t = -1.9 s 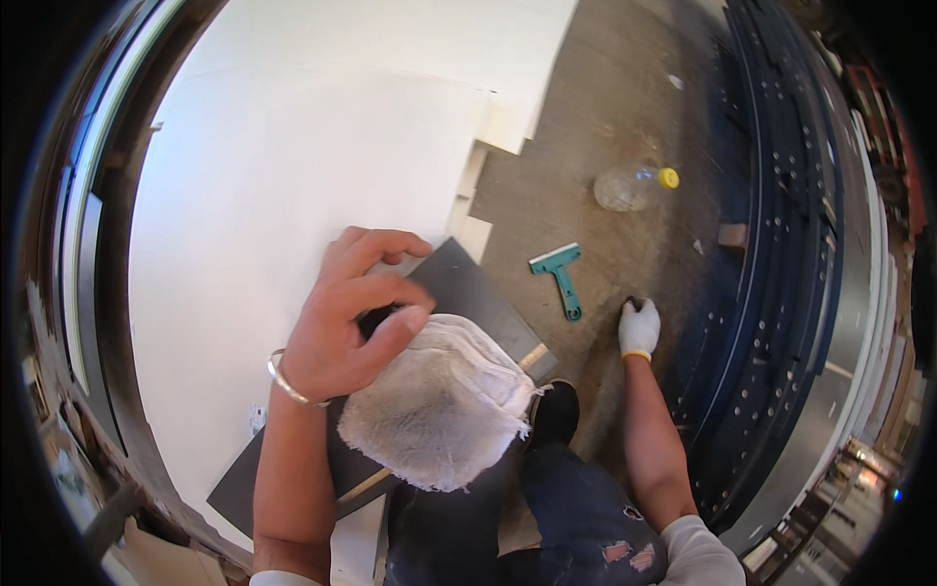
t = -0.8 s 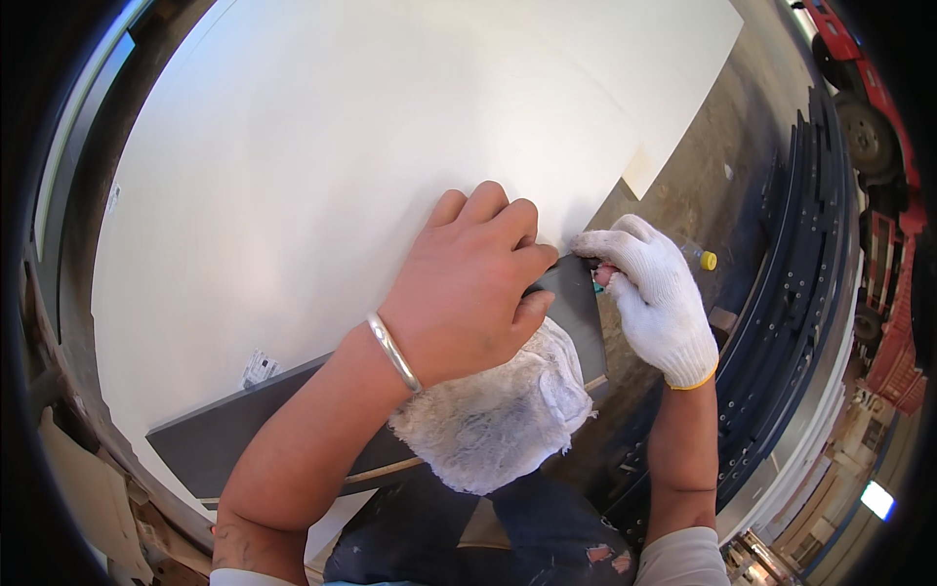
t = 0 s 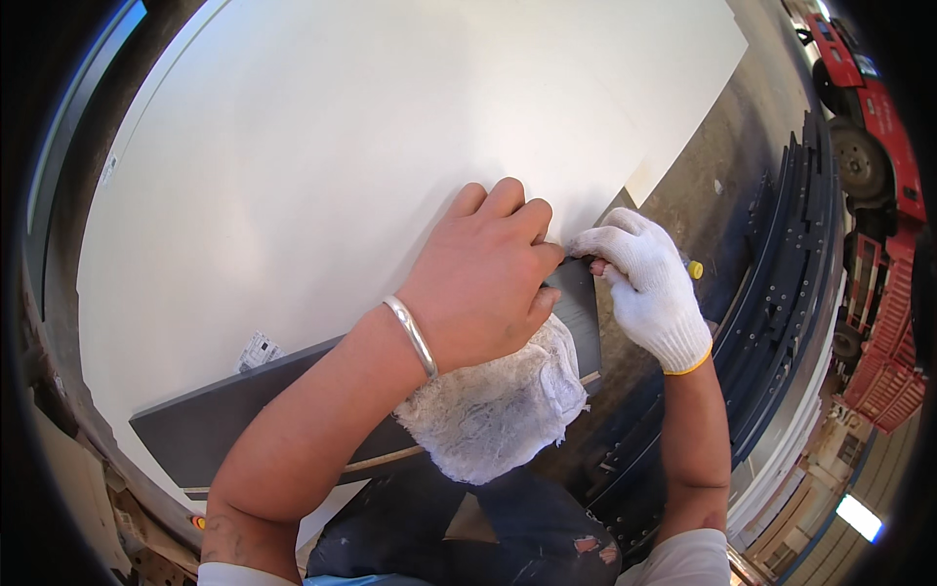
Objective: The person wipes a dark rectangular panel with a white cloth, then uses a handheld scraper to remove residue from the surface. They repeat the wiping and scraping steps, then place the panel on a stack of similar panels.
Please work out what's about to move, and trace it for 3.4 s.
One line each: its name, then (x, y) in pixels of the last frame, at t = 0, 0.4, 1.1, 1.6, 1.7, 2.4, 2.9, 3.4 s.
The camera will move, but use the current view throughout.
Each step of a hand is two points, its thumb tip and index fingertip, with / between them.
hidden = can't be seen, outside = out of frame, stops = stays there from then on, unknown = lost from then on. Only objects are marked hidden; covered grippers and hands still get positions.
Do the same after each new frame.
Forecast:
small dark blade tool: (587, 259) (585, 262) (578, 261) (607, 260) (609, 256) (638, 224) (619, 247) (616, 243)
left hand: (546, 291)/(537, 271) (537, 292)/(542, 263) (537, 295)/(536, 267) (534, 294)/(538, 268) (532, 296)/(537, 269) (530, 294)/(535, 267) (530, 291)/(515, 279) (538, 294)/(523, 276)
right hand: (599, 265)/(586, 250) (592, 267)/(578, 250) (591, 268)/(576, 249) (615, 273)/(595, 249) (619, 270)/(598, 246) (639, 231)/(619, 203) (601, 257)/(592, 251) (598, 258)/(596, 255)

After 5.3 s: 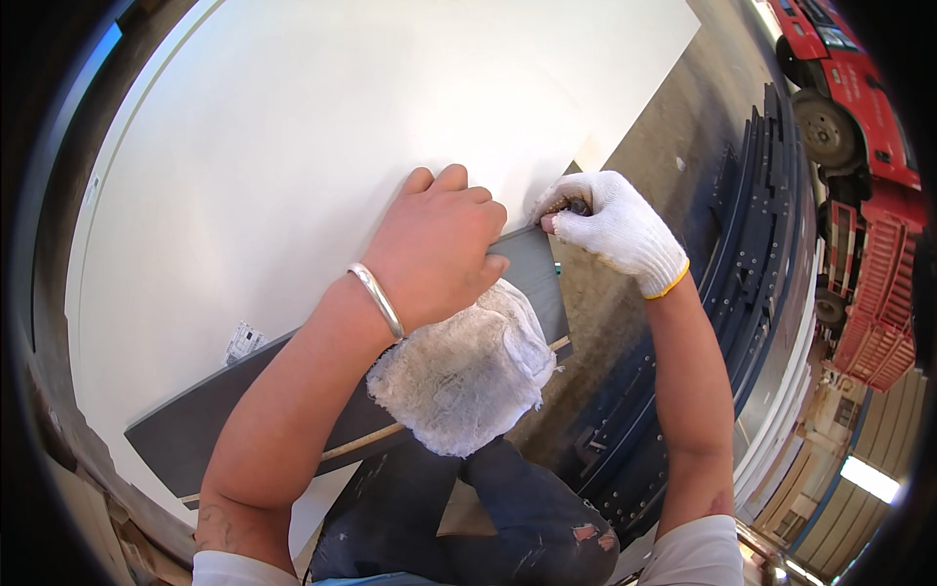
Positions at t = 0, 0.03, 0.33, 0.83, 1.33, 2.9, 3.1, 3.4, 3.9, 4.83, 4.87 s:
dark rectangular grooved panel: (360, 403) (361, 403) (360, 405) (362, 407) (365, 404) (348, 380) (344, 357) (337, 347) (326, 333) (303, 306) (305, 304)
stained white cloth: (463, 371) (463, 371) (463, 371) (463, 371) (463, 371) (463, 371) (463, 371) (463, 371) (463, 371) (458, 347) (458, 344)
small dark blade tool: (564, 209) (564, 210) (564, 208) (568, 211) (574, 215) (553, 217) (540, 192) (574, 315) hidden hidden hidden
left hand: (488, 260)/(473, 250) (489, 260)/(473, 250) (489, 263)/(472, 252) (490, 263)/(471, 252) (491, 261)/(472, 251) (485, 256)/(470, 246) (482, 248)/(479, 227) (475, 249)/(508, 230) (492, 222)/(497, 207) (385, 416)/(309, 368) (388, 415)/(309, 366)
right hand: (549, 225)/(536, 220) (547, 225)/(535, 220) (541, 222)/(533, 215) (547, 224)/(538, 220) (554, 225)/(541, 217) (541, 227)/(525, 205) (536, 198)/(525, 178) (593, 290)/(578, 287) (554, 310)/(557, 306) (504, 358)/(501, 299) (497, 358)/(497, 298)

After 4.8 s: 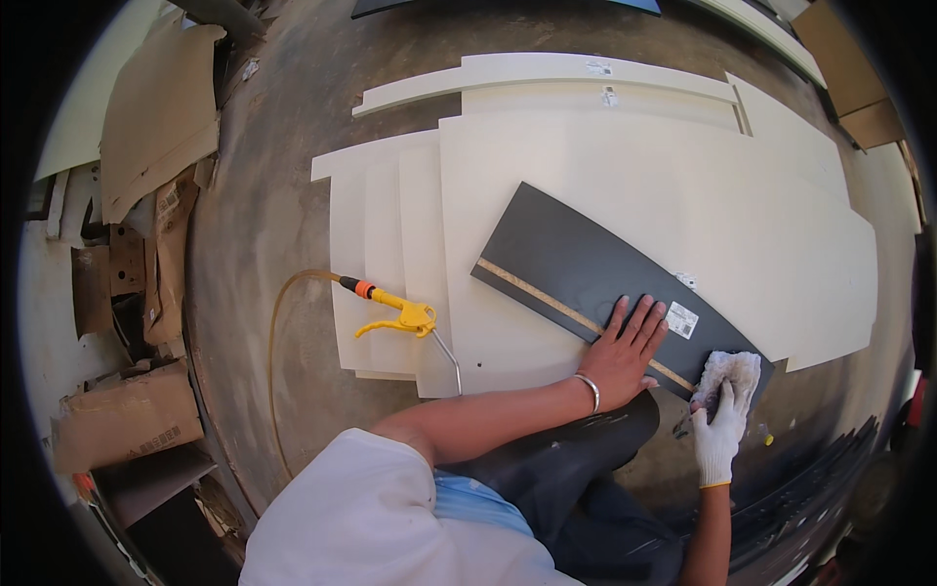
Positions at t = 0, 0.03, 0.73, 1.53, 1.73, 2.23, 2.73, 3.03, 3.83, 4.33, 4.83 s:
dark rectangular grooved panel: (608, 286) (610, 286) (638, 299) (618, 304) (623, 303) (647, 289) (638, 296) stops
stained white cloth: (729, 378) (729, 377) (733, 375) (787, 433) (807, 462) (783, 469) (779, 316) stops
teal handheld scraper: (682, 426) (682, 426) (682, 426) (682, 426) (682, 426) (682, 426) (682, 426) (682, 426) hidden hidden (694, 410)
left hand: (654, 381)/(663, 321) (655, 382)/(664, 320) (630, 394)/(650, 354) (587, 425)/(600, 381) (583, 404)/(606, 360) (621, 384)/(651, 345) (613, 410)/(644, 375) (642, 418)/(674, 386) (635, 460)/(659, 440) (624, 443)/(642, 431) (629, 442)/(645, 432)
right hand: (708, 410)/(733, 382) (703, 408)/(730, 381) (719, 395)/(735, 390) (801, 466)/(801, 436) (807, 495)/(810, 463) (787, 490)/(795, 469) (787, 396)/(784, 382) (690, 428)/(698, 433) (714, 426)/(716, 417) (678, 353)/(686, 362) (691, 413)/(687, 413)

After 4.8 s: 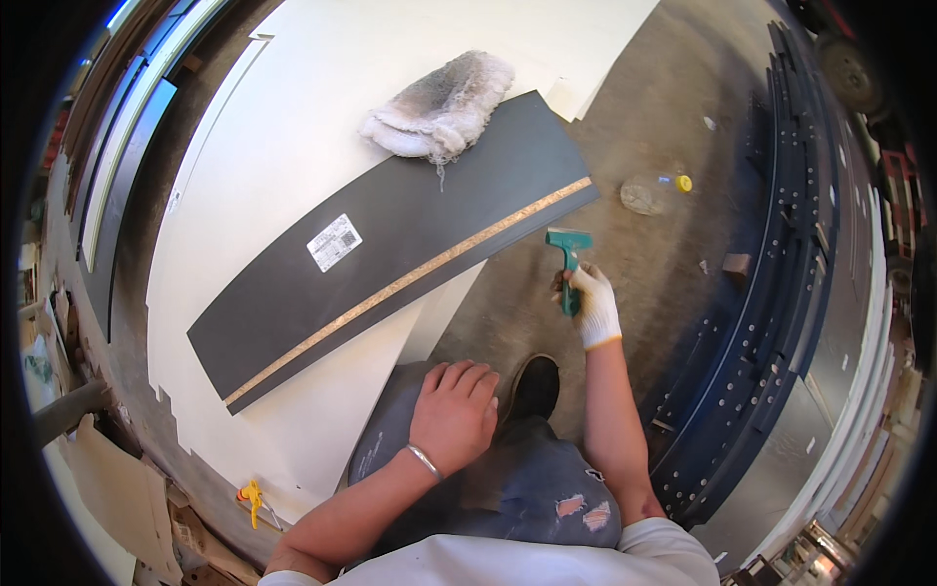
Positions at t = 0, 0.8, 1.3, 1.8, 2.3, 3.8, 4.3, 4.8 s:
dark rectangular grooved panel: (395, 249) (395, 249) (393, 250) (394, 239) (426, 219) (393, 252) stops
teal handheld scraper: (570, 259) (516, 236) (436, 281) (331, 335) (259, 385) (284, 263) (245, 296) (219, 310)
left hand: (490, 402)/(496, 376) (585, 386)/(595, 353) (590, 277)/(587, 236) (597, 262)/(577, 214) (615, 247)/(596, 195) (513, 226)/(490, 182) (544, 232)/(514, 184) (523, 231)/(507, 179)
right hand: (569, 267)/(568, 268) (549, 250)/(511, 223) (462, 284)/(420, 277) (335, 342)/(313, 335) (265, 384)/(243, 379) (281, 274)/(261, 263) (235, 303)/(229, 297) (214, 308)/(210, 302)

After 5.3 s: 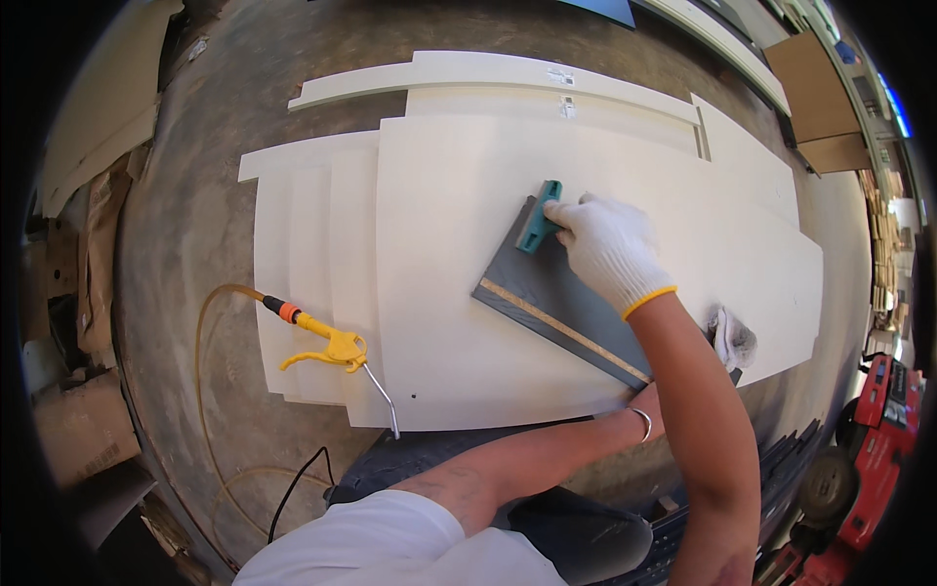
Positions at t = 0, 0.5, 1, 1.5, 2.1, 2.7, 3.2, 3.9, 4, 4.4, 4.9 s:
dark rectangular grooved panel: (600, 311) (596, 336) (620, 320) (619, 325) (624, 330) stops
teal handheld scraper: (543, 218) (539, 213) (700, 416) (610, 417) (529, 343) (610, 381) (667, 408) (695, 419) (685, 418) (709, 452) (713, 446)
left hand: (684, 417)/(698, 394) (669, 406)/(692, 380) (535, 193)/(514, 180) (501, 223)/(474, 225) (507, 221)/(535, 189) (565, 272)/(599, 239) (561, 270)/(597, 240) (557, 271)/(593, 238) unknown
right hand: (569, 230)/(557, 212) (564, 241)/(552, 209) (688, 421)/(693, 407) (599, 420)/(597, 409) (532, 333)/(519, 324) (614, 370)/(617, 365) (669, 398)/(671, 387) (691, 415)/(688, 408) (690, 411)/(688, 404) (712, 446)/(707, 441) (702, 437)/(698, 438)

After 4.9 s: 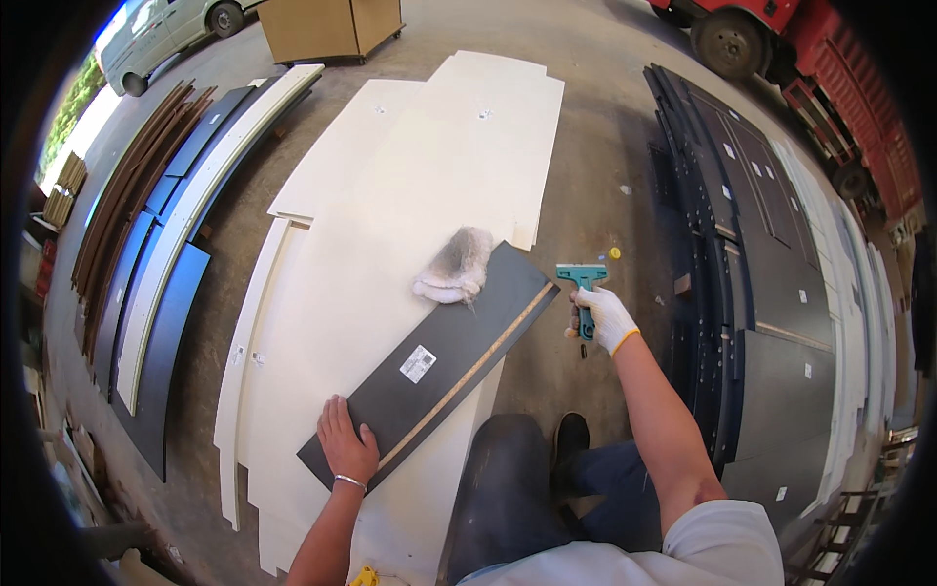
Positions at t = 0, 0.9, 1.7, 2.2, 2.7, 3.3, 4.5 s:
dark rectangular grooved panel: (435, 366) (426, 364) (420, 364) (421, 369) (469, 348) stops
stained white cloth: (455, 267) (455, 267) (444, 264) (551, 269) (575, 344) (583, 340) (597, 363)
teal handheld scraper: (583, 289) (561, 390) (565, 381) (565, 381) hidden hidden hidden
left hand: (362, 429)/(340, 398) (354, 425)/(338, 395) (350, 426)/(330, 408) (356, 427)/(338, 403) (550, 344)/(565, 333) (573, 358)/(569, 337) (582, 379)/(570, 362)
right hand: (575, 292)/(575, 297) (562, 401)/(570, 391) (459, 292)/(456, 269) (616, 257)/(578, 238) (582, 419)/(576, 361) (612, 391)/(571, 372) (616, 377)/(589, 358)

